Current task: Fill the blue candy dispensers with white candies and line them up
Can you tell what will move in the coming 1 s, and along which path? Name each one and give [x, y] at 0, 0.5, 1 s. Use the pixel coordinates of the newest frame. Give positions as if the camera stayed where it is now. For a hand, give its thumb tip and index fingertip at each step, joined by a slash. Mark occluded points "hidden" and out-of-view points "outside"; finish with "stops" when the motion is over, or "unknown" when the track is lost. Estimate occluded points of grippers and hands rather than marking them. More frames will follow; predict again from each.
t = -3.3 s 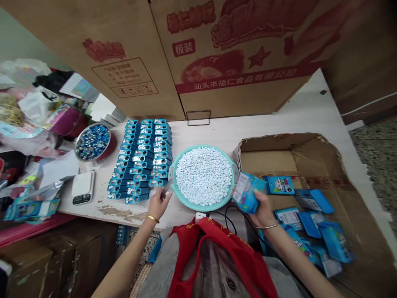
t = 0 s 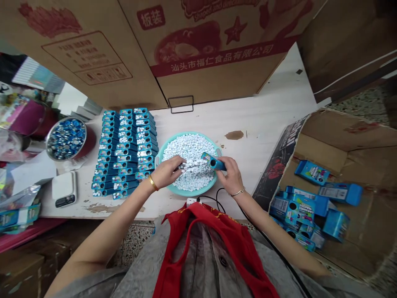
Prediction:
blue candy dispenser: [213, 162] [204, 165] [220, 159]
right hand: [220, 170]/[217, 161] [212, 172]/[207, 163] [223, 167]/[224, 159]

